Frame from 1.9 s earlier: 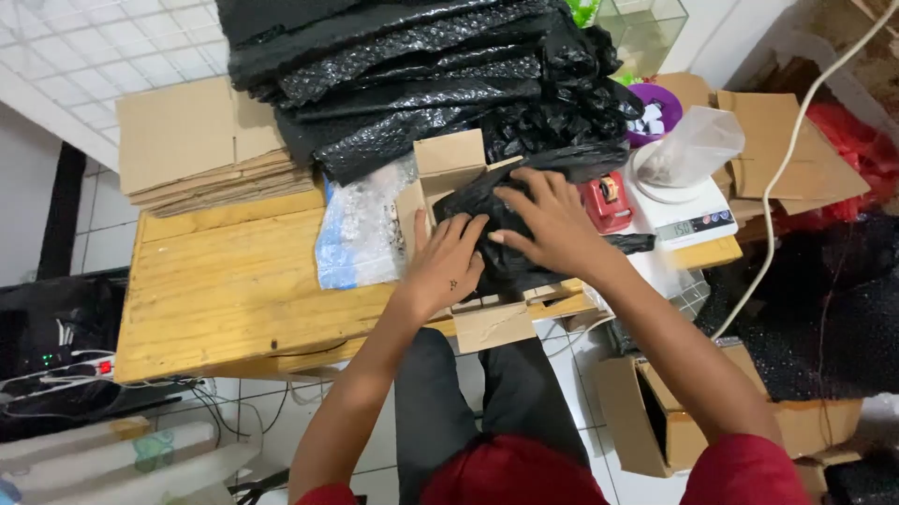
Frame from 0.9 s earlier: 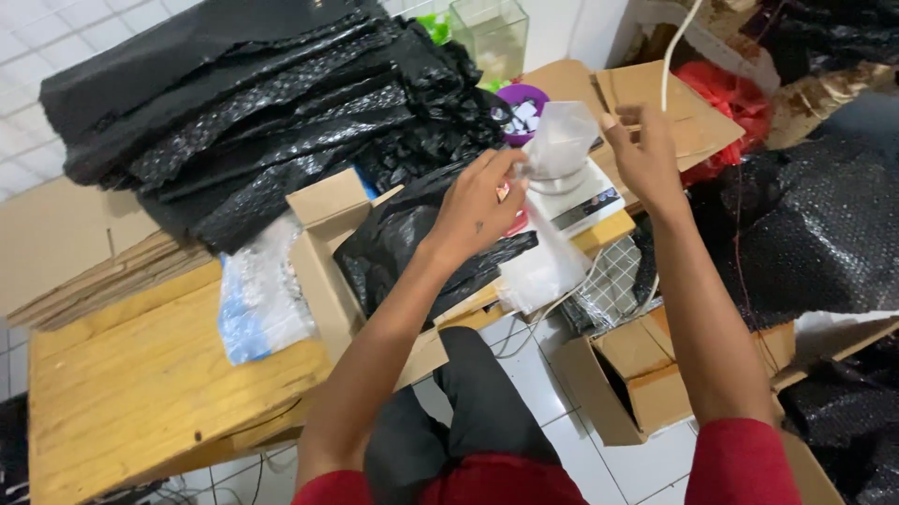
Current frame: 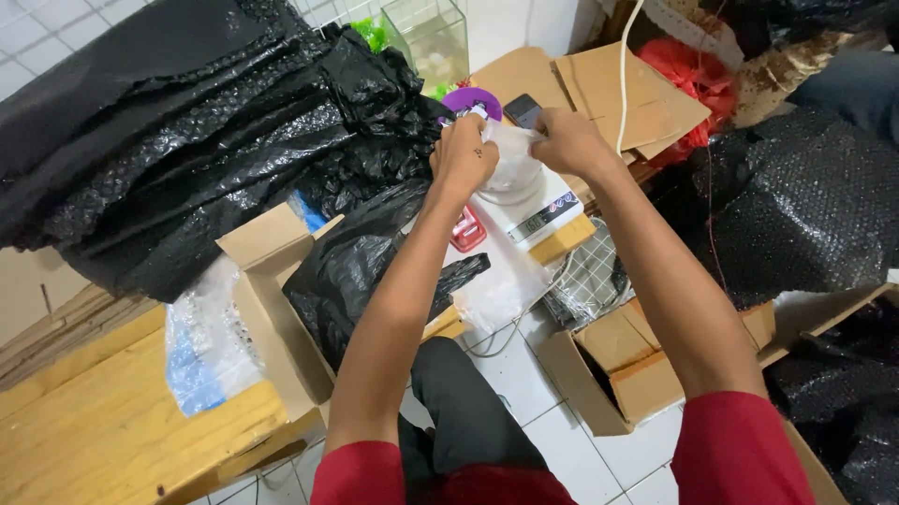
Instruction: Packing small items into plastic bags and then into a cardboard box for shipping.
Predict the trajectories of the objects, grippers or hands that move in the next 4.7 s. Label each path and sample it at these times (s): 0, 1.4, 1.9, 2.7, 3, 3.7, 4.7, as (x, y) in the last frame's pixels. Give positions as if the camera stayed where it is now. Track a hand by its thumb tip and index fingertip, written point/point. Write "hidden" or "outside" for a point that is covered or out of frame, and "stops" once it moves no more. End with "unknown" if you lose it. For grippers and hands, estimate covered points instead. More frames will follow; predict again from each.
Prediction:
clear plastic bag of small white pieces: (511, 160) (508, 161) (511, 153) (511, 139) stops
left hand: (483, 141)/(479, 125) (494, 128)/(513, 99) (483, 117)/(486, 112) (472, 93)/(480, 91) (468, 95)/(472, 87) (468, 94)/(486, 87) (469, 85)/(484, 91)
right hand: (535, 151)/(536, 135) (544, 128)/(541, 119) (549, 102)/(561, 98) (556, 69)/(569, 67) (554, 73)/(569, 64) (584, 87)/(572, 86) (575, 81)/(580, 84)

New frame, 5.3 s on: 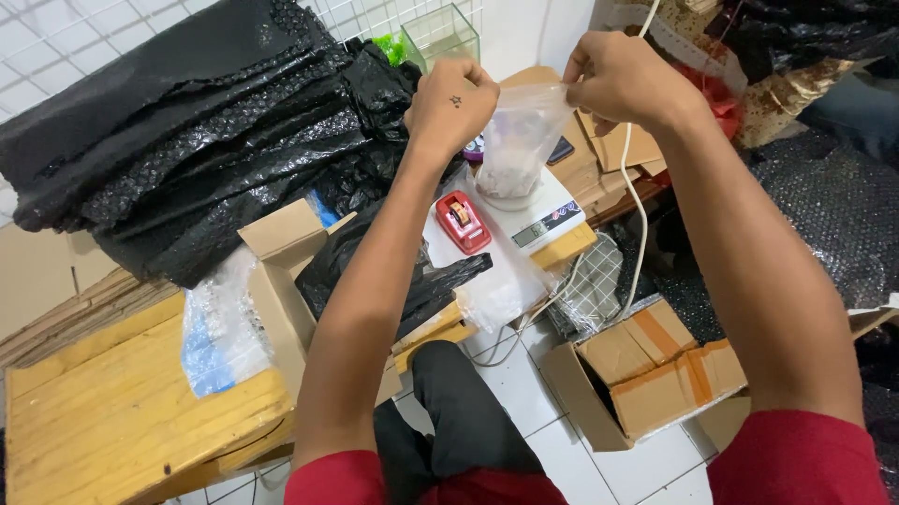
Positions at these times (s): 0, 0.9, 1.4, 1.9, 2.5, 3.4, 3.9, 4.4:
left hand: (480, 91)/(489, 101) (472, 102)/(470, 108) (467, 104)/(469, 103) (471, 101)/(464, 108) (495, 128)/(495, 86) (490, 95)/(485, 106) (454, 77)/(466, 78) (485, 88)/(478, 100)
right hand: (578, 95)/(573, 92) (576, 96)/(577, 101) (576, 90)/(572, 97) (562, 87)/(564, 95) (565, 109)/(568, 85) (560, 92)/(560, 88) (566, 87)/(562, 86) (574, 82)/(561, 80)

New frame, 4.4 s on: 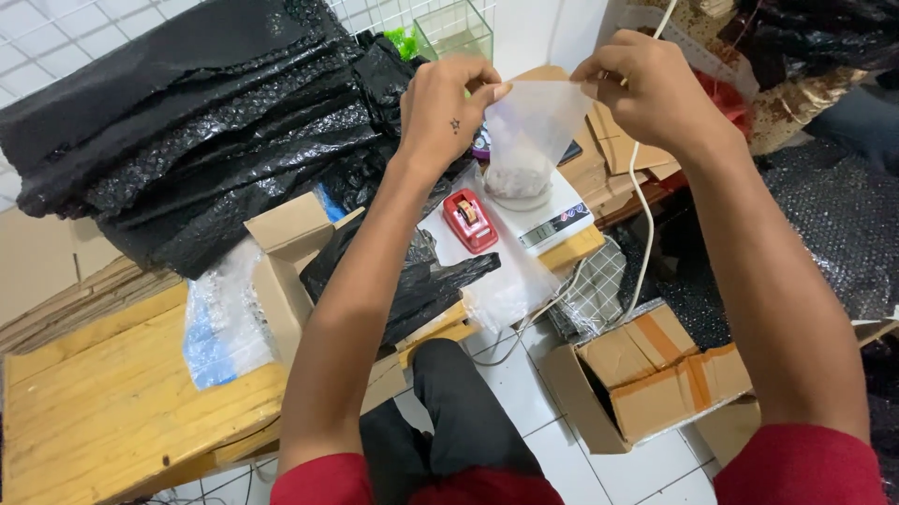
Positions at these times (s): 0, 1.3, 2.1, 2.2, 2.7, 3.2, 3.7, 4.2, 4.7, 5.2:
clear plastic bag of small white pieces: (527, 142) (509, 183) (295, 269) (283, 270) (221, 306) (256, 338) (257, 340) (270, 342) (254, 293) (227, 327)
left hand: (503, 85)/(495, 97) (455, 119)/(461, 106) (270, 313)/(284, 363) (265, 327)/(285, 334) (222, 356)/(235, 417) (212, 398)/(250, 414) (206, 369)/(223, 414) (212, 364)/(234, 401) (224, 349)/(266, 332) (233, 340)/(261, 354)
right hand: (593, 82)/(579, 79) (517, 176)/(518, 188) (294, 262)/(312, 267) (272, 265)/(295, 282) (215, 255)/(244, 295) (264, 288)/(286, 242) (307, 282)/(322, 240) (323, 333)/(322, 304) (297, 309)/(280, 287) (256, 317)/(261, 259)

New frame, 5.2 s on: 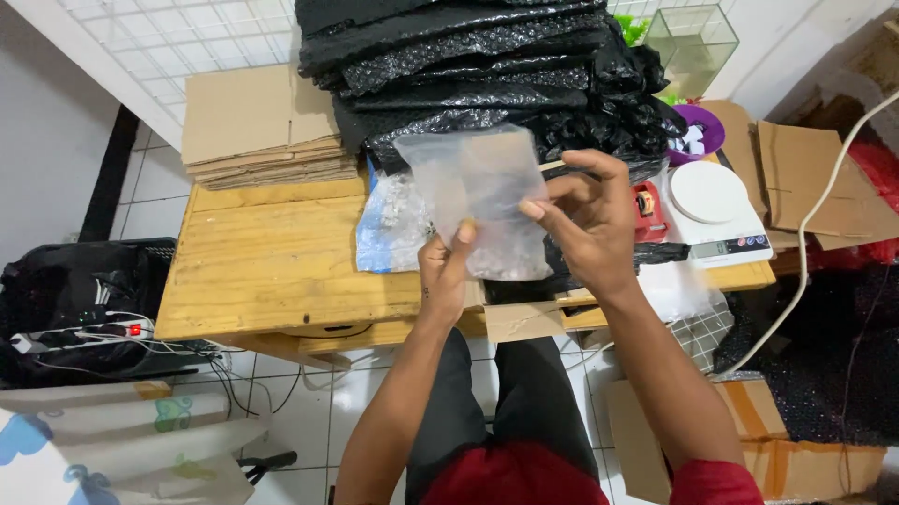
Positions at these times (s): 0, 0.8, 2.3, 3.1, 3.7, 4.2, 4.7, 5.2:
clear plastic bag of small white pieces: (482, 208) (483, 189) (499, 182) (498, 191) (501, 254) (501, 245) (499, 249) (500, 255)
left hand: (466, 224)/(477, 247) (469, 201)/(485, 218) (458, 197)/(467, 192) (467, 233)/(455, 284) (477, 237)/(466, 278) (472, 225)/(470, 271) (482, 239)/(494, 226) (477, 223)/(478, 222)
right hand: (527, 204)/(565, 153) (540, 235)/(538, 223) (545, 202)/(535, 224) (545, 191)/(537, 211) (526, 219)/(517, 245) (517, 274)/(512, 214) (518, 247)/(508, 217) (519, 224)/(525, 209)

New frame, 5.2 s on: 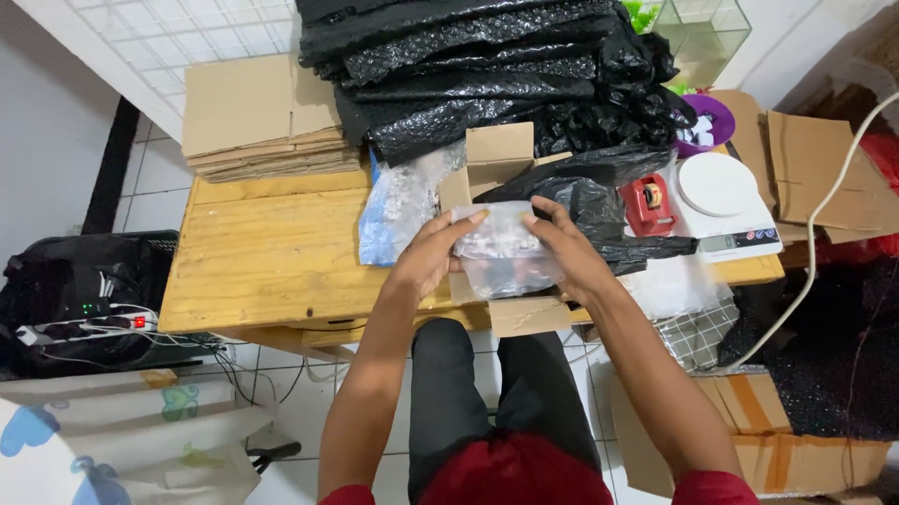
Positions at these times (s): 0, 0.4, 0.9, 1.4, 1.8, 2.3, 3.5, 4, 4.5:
clear plastic bag of small white pieces: (504, 248) (505, 250) (496, 243) (493, 237) (488, 234) (492, 237) (494, 233) (497, 231) (503, 232)
left hand: (481, 215)/(482, 215) (474, 227)/(481, 221) (471, 231)/(473, 209) (483, 235)/(479, 206) (471, 229)/(469, 205) (467, 232)/(464, 201) (484, 261)/(478, 211) (492, 293)/(483, 210) (484, 254)/(484, 214)
right hand: (524, 216)/(530, 201) (528, 223)/(528, 202) (543, 316)/(516, 221) (530, 246)/(525, 245) (514, 323)/(511, 214) (522, 262)/(509, 191) (524, 243)/(522, 242) (530, 219)/(528, 232) (532, 223)/(551, 201)

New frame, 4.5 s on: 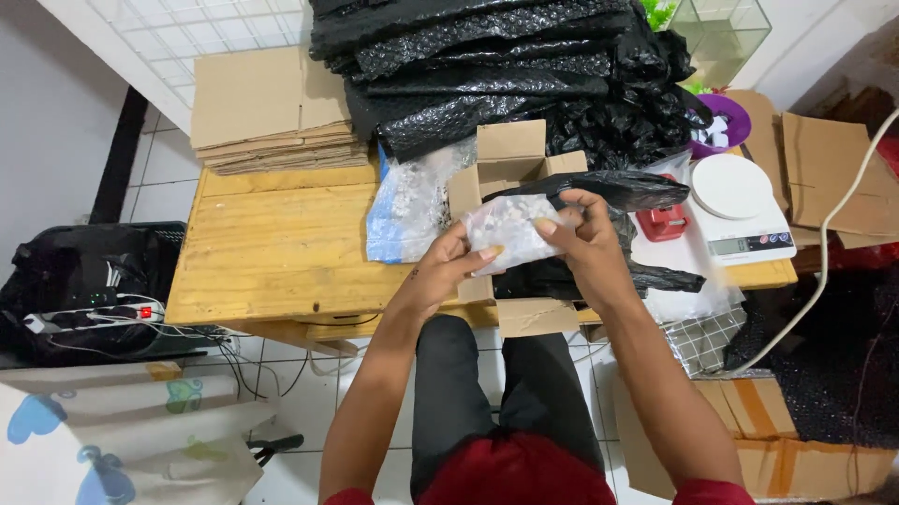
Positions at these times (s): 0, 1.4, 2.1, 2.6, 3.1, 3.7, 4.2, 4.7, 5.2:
clear plastic bag of small white pieces: (514, 231) (523, 225) (527, 238) (538, 236) (539, 239) (538, 250) (611, 248) (699, 254) (669, 291)
black plastic carrier bag: (565, 231) (565, 231) (565, 231) (565, 231) (565, 231) (565, 231) (565, 231) (606, 225) (623, 244)
left hand: (494, 253)/(495, 212) (507, 232)/(476, 199) (504, 223)/(491, 212) (511, 225)/(514, 211) (513, 225)/(512, 214) (540, 219)/(541, 198) (620, 197)/(606, 184) (673, 307)/(673, 273) (635, 306)/(647, 305)
right hand: (544, 223)/(563, 200) (557, 220)/(565, 211) (546, 221)/(565, 202) (559, 211)/(561, 204) (567, 214)/(562, 212) (539, 249)/(524, 203) (610, 253)/(597, 223) (705, 249)/(693, 232) (652, 283)/(630, 271)

